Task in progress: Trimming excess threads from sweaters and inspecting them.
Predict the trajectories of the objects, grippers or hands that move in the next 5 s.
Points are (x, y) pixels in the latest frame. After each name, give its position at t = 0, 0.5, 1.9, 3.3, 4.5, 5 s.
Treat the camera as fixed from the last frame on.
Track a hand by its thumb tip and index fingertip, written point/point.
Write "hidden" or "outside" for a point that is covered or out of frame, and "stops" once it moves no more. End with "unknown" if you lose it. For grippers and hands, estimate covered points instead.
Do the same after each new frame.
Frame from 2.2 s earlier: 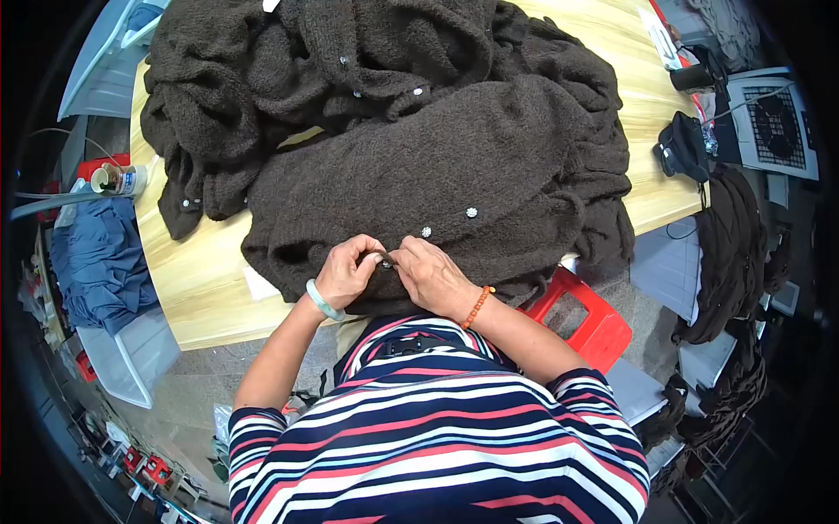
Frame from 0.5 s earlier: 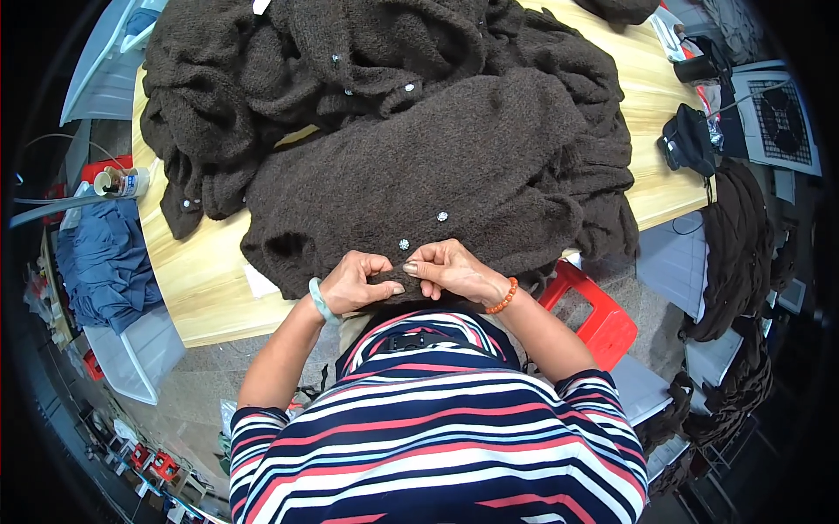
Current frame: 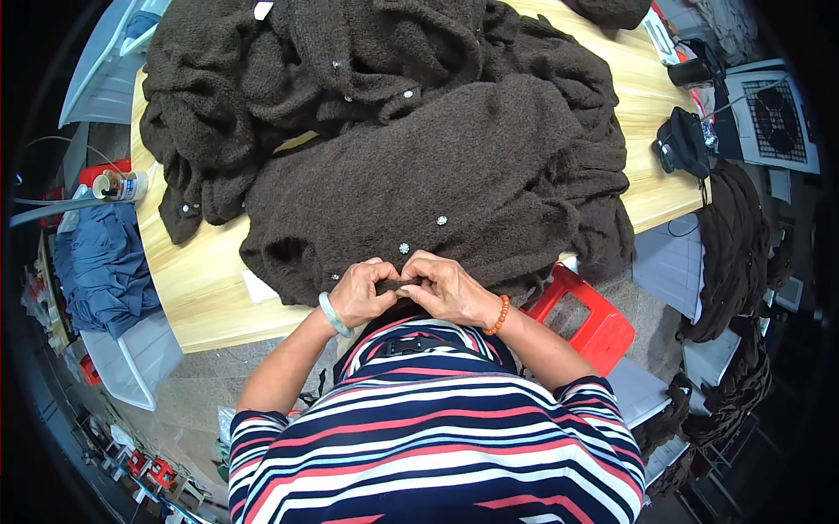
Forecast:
left hand: (394, 294)/(394, 284) (411, 249)/(408, 244) (401, 263)/(403, 253) (395, 262)/(398, 257) (402, 264)/(399, 255) (399, 272)/(394, 266)
right hand: (405, 290)/(407, 281) (416, 282)/(411, 270) (413, 262)/(411, 247) (423, 264)/(417, 260) (414, 271)/(418, 269) (414, 265)/(412, 264)

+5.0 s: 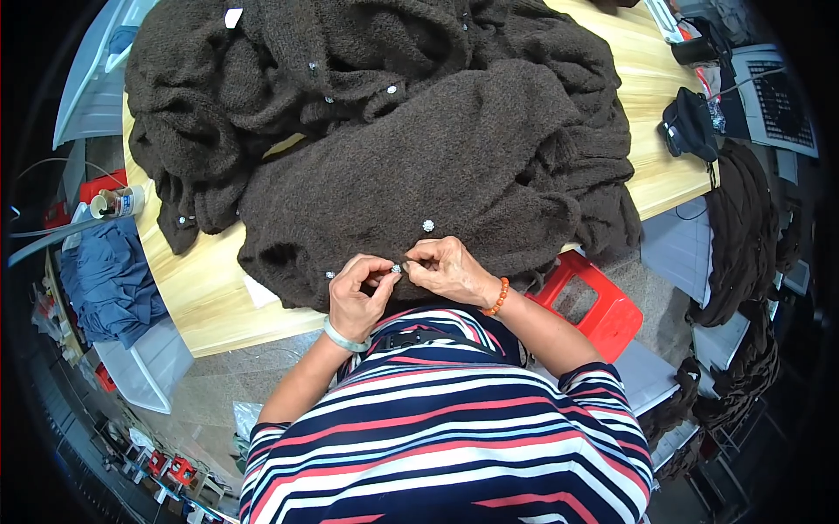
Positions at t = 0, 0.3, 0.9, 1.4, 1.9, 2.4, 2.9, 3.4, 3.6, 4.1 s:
dark brown buttoned cardigan: (413, 183) (413, 181) (414, 182) (413, 185) (420, 187) (421, 183) (441, 179) (435, 170) stops
left hand: (394, 274)/(388, 269) (396, 273)/(389, 267) (392, 275)/(384, 266) (382, 263)/(376, 255) (430, 290)/(425, 272) (415, 265)/(420, 237) (428, 221)/(427, 220) (429, 239)/(426, 233) stops
right hand: (409, 267)/(407, 265) (406, 268)/(408, 267) (402, 259)/(402, 271) (425, 275)/(428, 262) (442, 279)/(438, 261) (441, 274)/(439, 263) (432, 262)/(433, 249) (434, 261)/(437, 251) (435, 258)/(440, 248) (439, 256)/(445, 244)

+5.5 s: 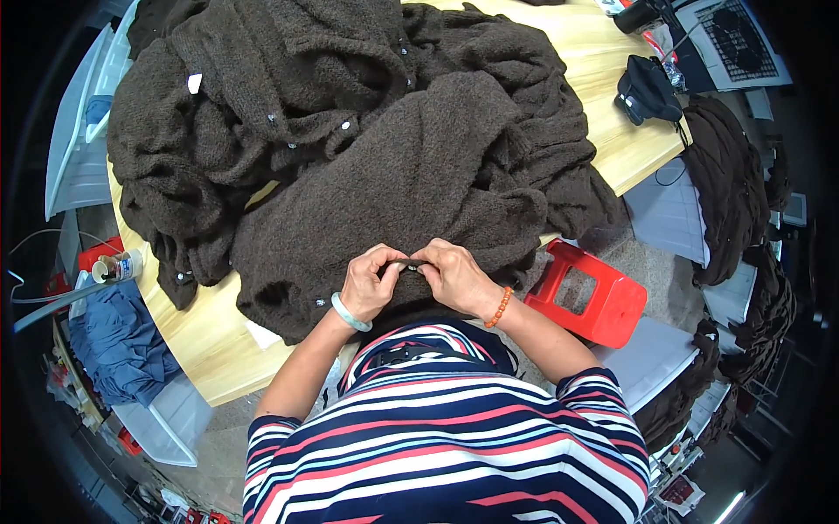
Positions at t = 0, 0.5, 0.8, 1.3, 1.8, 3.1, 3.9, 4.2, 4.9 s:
dark brown buttoned cardigan: (396, 207) (400, 202) (400, 202) (425, 188) (301, 249) stops
dark brown buttoned cardigan: (518, 76) (518, 76) (518, 76) (518, 76) (518, 76) (463, 93) (504, 181) (463, 197) (470, 189)
left hand: (396, 266)/(399, 261) (394, 268)/(400, 265) (396, 270)/(398, 266) (398, 267)/(400, 261) (417, 254)/(418, 209) (481, 173)/(459, 98) (383, 305)/(400, 275) (428, 340)/(430, 303) (391, 272)/(400, 239)
right hand: (425, 267)/(417, 261) (421, 274)/(418, 269) (425, 278)/(419, 272) (407, 274)/(419, 273) (534, 176)/(550, 130) (470, 123)/(471, 30) (674, 152)/(674, 121) (593, 215)/(600, 176) (626, 175)/(620, 163)

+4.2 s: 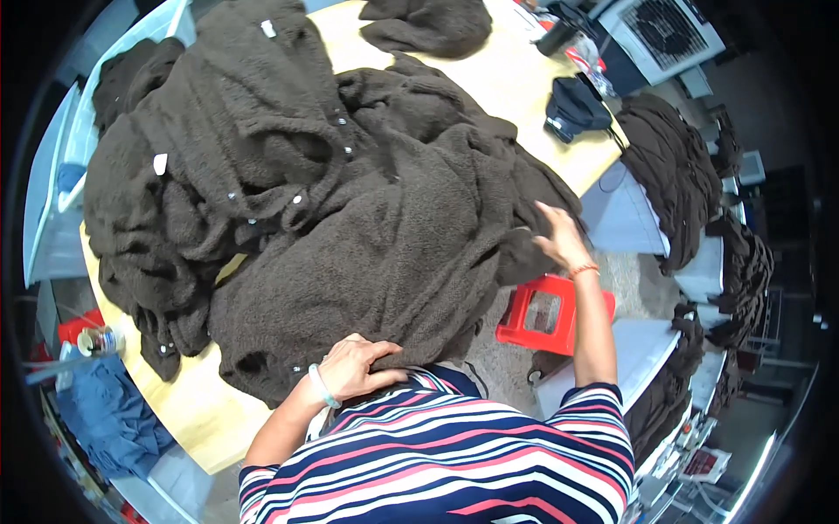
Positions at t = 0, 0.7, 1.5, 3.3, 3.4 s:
dark brown buttoned cardigan: (413, 249) (419, 240) (405, 191) (382, 274) (382, 274)
left hand: (400, 382)/(397, 349) (354, 325)/(357, 296) (105, 309)/(97, 252) (371, 290)/(365, 276) (366, 288)/(361, 277)
right hand: (538, 240)/(539, 203) (559, 197)/(552, 187) (759, 253)/(743, 224) (435, 259)/(426, 238) (439, 262)/(430, 242)

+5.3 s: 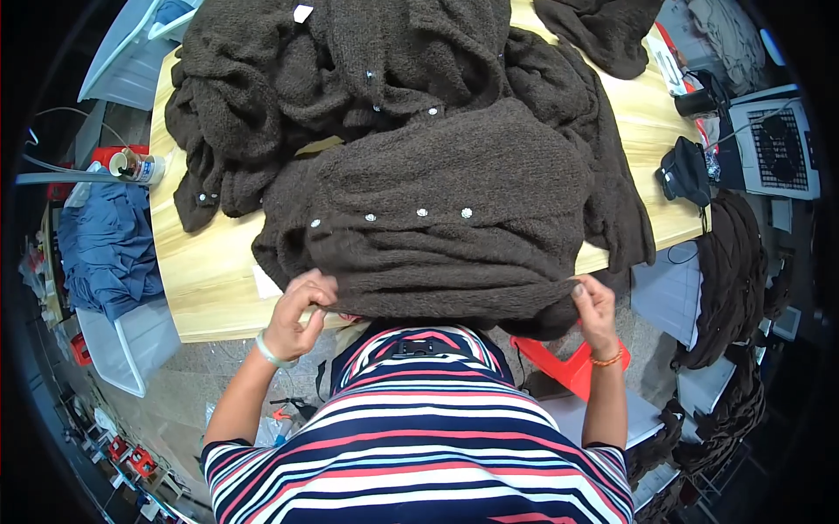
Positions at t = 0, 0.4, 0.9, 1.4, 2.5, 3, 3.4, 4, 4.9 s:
dark brown buttoned cardigan: (433, 216) (433, 213) (441, 217) (469, 222) (416, 223) (417, 220) (421, 217) (463, 210) (480, 206)
left hand: (322, 310)/(326, 303) (344, 289)/(339, 275) (368, 295)/(366, 275) (306, 266)/(304, 253) (342, 270)/(342, 264) (343, 262)/(342, 260) (340, 224)/(340, 223) (339, 231)/(331, 233) (335, 218)/(326, 225)
right hand: (574, 285)/(562, 284) (553, 251)/(554, 264) (492, 312)/(498, 281) (516, 336)/(515, 314) (350, 271)/(341, 248) (357, 275)/(360, 269) (355, 280)/(354, 269) (353, 256)/(348, 243) (355, 239)/(352, 226)

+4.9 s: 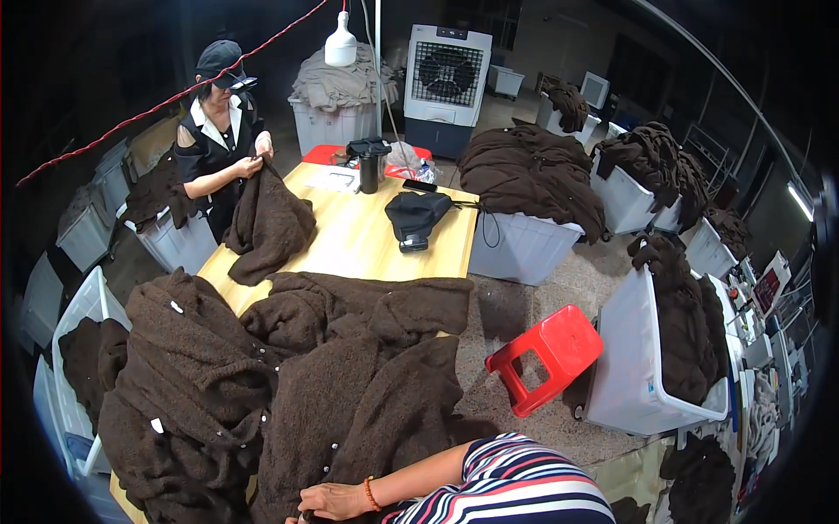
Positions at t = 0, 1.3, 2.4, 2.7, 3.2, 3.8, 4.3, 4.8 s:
dark brown buttoned cardigan: (347, 426) (350, 424) (353, 424) (351, 425) (353, 434) (329, 461) stops
left hand: (301, 515)/(302, 522) outside outside/(322, 522) outside outside outside/(338, 522) outside/(339, 523) outside/(313, 519)
right hand: (318, 514)/(308, 510) (333, 523)/outside (338, 521)/(330, 517) outside/(327, 521) outside (345, 508)/(339, 512) (345, 517)/(349, 517) (350, 503)/(344, 501)

